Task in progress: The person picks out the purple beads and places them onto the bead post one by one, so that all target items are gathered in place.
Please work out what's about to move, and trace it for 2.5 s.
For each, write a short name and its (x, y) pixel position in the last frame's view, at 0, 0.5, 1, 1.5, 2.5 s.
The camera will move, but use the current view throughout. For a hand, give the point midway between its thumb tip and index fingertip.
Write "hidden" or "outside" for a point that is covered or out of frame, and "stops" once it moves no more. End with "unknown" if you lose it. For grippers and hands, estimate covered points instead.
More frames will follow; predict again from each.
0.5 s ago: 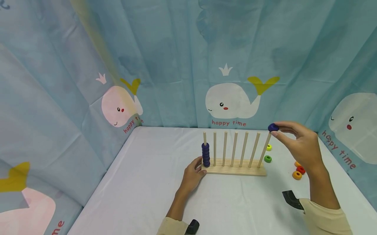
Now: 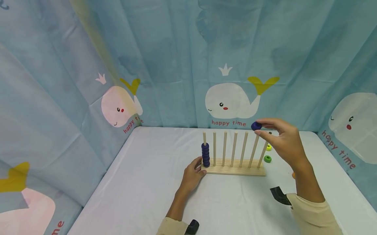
purple bead: (256, 127) (238, 126) (224, 130) (213, 132) (205, 131)
right hand: (255, 128) (236, 128) (221, 131) (210, 133) (201, 133)

